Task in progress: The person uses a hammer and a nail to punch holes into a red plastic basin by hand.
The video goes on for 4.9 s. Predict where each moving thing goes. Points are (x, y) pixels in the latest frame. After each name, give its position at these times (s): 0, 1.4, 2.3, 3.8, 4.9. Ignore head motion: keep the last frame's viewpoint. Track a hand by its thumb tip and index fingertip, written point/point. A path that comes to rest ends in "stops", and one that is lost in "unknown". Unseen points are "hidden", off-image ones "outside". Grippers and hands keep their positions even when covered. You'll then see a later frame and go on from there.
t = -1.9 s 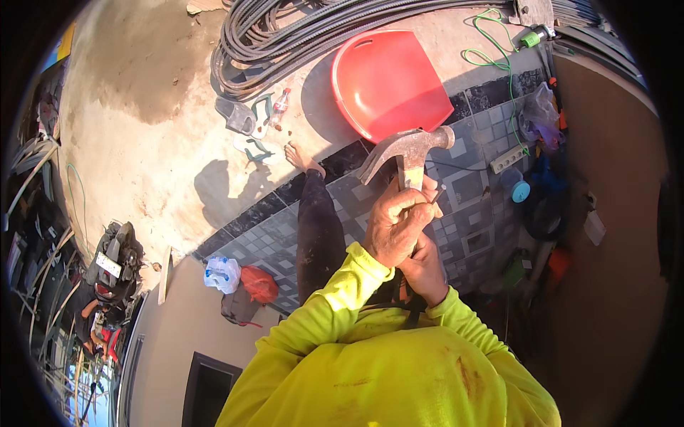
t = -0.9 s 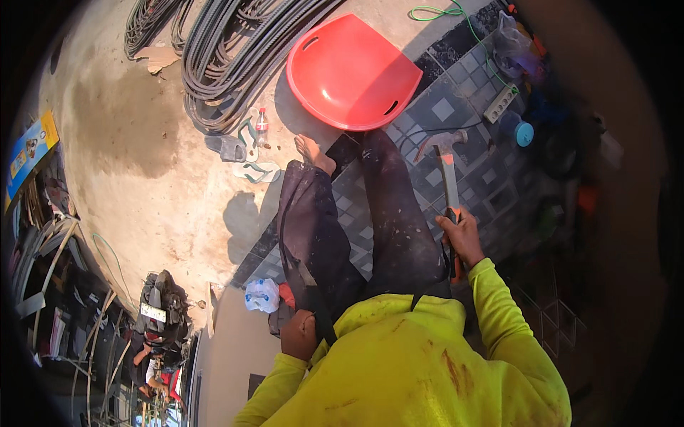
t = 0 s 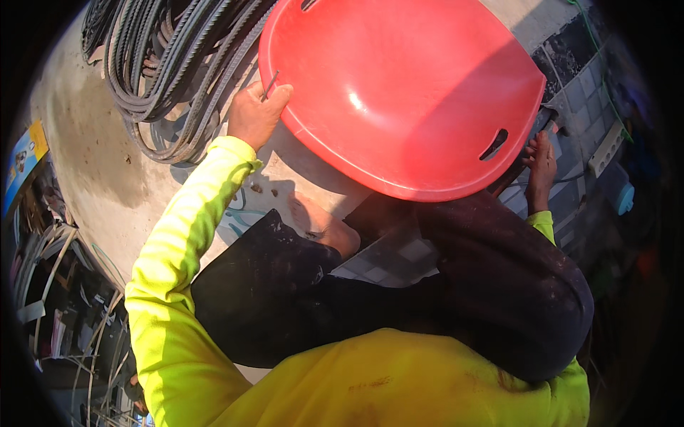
red plastic basin: (395, 85) (368, 29) (376, 34) (375, 36) (365, 39)
claw hammer: (524, 155) (520, 171) (550, 144) (431, 96) (444, 88)
metal nail: (270, 85) (382, 86) (386, 86) hidden (389, 80)
left hand: (291, 87)/(280, 95) (384, 84)/(383, 81) (388, 83)/(389, 79) stops

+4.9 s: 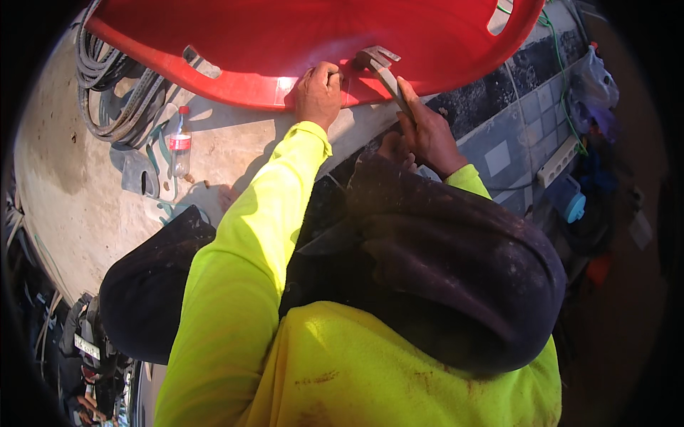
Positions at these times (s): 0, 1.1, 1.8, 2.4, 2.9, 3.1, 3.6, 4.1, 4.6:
red plastic basin: (321, 32) (307, 36) (311, 38) (305, 36) (301, 36) (305, 39) (305, 35) (304, 36) (301, 42)
left hand: (338, 73)/(334, 72) (347, 70)/(343, 67) (359, 74)/(355, 69) (361, 79)/(355, 74) (352, 72)/(351, 70) (352, 77)/(353, 72) (342, 66)/(340, 64) (339, 79)/(338, 78) (333, 73)/(334, 73)
right hand: (402, 116)/(403, 78) (401, 114)/(407, 79) (421, 126)/(419, 82) (421, 124)/(420, 83) (410, 120)/(412, 82) (405, 120)/(405, 82) (403, 117)/(403, 80) stops

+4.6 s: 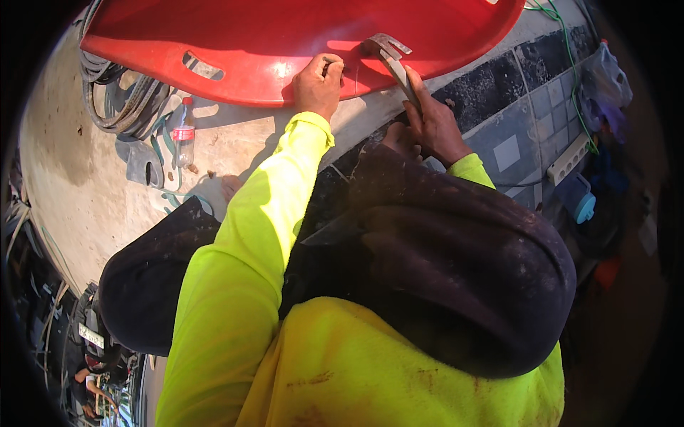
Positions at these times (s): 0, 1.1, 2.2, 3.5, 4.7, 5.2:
red plastic basin: (305, 32) (305, 32) (298, 35) (333, 26) (309, 34) (305, 35)
metal nail: (331, 63) (344, 63) (342, 56) (341, 64) (336, 71) (343, 72)
left hand: (337, 63)/(339, 63) (348, 66)/(348, 65) (346, 59)/(344, 60) (339, 67)/(340, 62) (340, 71)/(341, 69) (348, 75)/(346, 71)

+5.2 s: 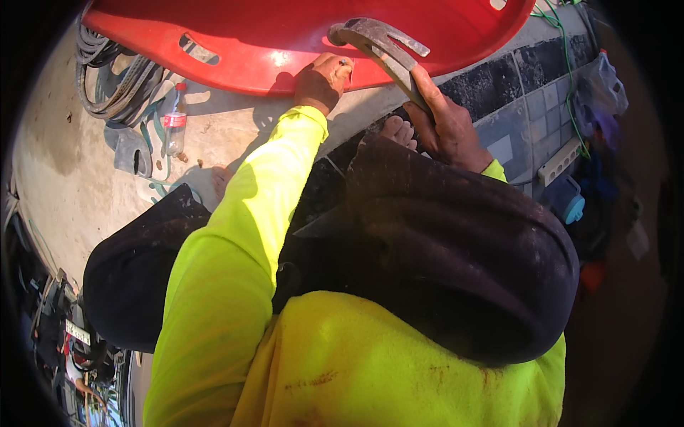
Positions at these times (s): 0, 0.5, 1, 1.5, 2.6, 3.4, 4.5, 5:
red plastic basin: (308, 26) (306, 25) (312, 22) (308, 22) (297, 28) (292, 29) (271, 36) (272, 38)
claw hammer: (404, 73) (390, 82) (396, 86) (395, 76) (391, 79) (390, 81) (410, 81) (418, 74)
metal nail: (343, 64) (342, 64) (340, 64) (339, 64) (328, 63) (322, 60) (347, 58) (356, 58)
left hand: (347, 67)/(345, 64) (346, 69)/(346, 62) (354, 73)/(349, 66) (339, 65)/(337, 64) (321, 54)/(331, 57) (305, 48)/(315, 50) (353, 56)/(357, 56) (355, 59)/(358, 55)
right hand: (410, 111)/(412, 64) (412, 113)/(409, 69) (416, 119)/(411, 75) (405, 106)/(405, 66) (401, 107)/(399, 72) (399, 107)/(399, 70) (406, 107)/(420, 75) (417, 105)/(428, 65)

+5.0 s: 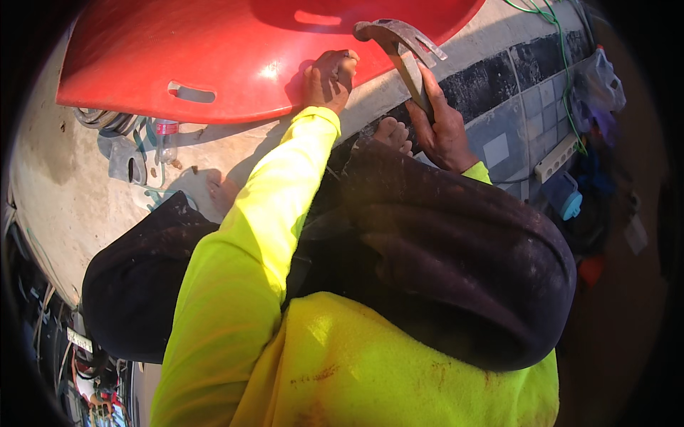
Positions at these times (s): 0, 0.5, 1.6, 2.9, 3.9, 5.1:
claw hammer: (411, 75) (421, 74) (378, 36) (371, 38) (391, 69) (388, 87)
metal nail: (348, 59) (353, 61) (346, 54) (335, 57) (336, 72) hidden
left hand: (347, 59)/(350, 55) (355, 63)/(354, 58) (346, 50)/(346, 56) (332, 51)/(336, 51) (342, 75)/(342, 70) (338, 77)/(337, 72)
right hand: (411, 106)/(422, 65) (427, 108)/(424, 60) (374, 64)/(387, 51) (365, 66)/(380, 60) (394, 100)/(401, 87) (405, 114)/(418, 106)

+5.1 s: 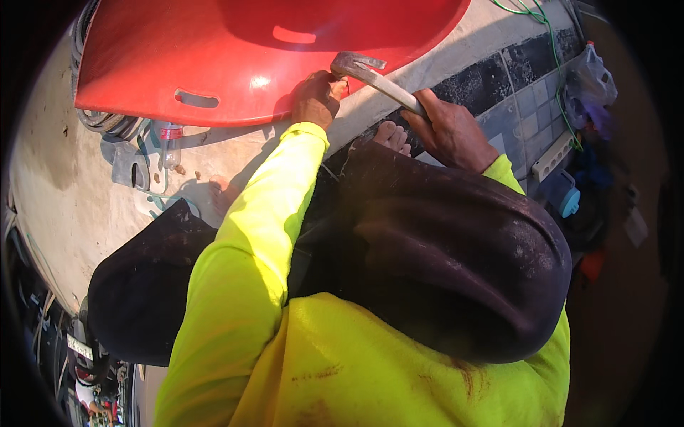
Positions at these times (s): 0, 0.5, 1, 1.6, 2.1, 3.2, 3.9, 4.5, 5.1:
claw hammer: (390, 89) (369, 53) (375, 52) (377, 50) (367, 56) (386, 62) (412, 85) (403, 98) (369, 39)
metal nail: hidden (337, 62) (359, 97) (338, 78) (322, 65) (349, 69) (357, 71) (353, 72) (348, 73)
left hand: (341, 80)/(340, 75) (340, 67)/(332, 72) (356, 92)/(357, 87) (357, 98)/(362, 94) (311, 54)/(316, 61) (349, 71)/(350, 68) (357, 72)/(357, 66) (354, 79)/(353, 72) (349, 76)/(354, 71)
right hand: (407, 114)/(420, 106) (367, 80)/(384, 72) (374, 77)/(388, 71) (371, 80)/(387, 72) (366, 84)/(380, 71) (383, 87)/(396, 82) (422, 113)/(429, 98) (422, 126)/(430, 114) (369, 66)/(382, 56)

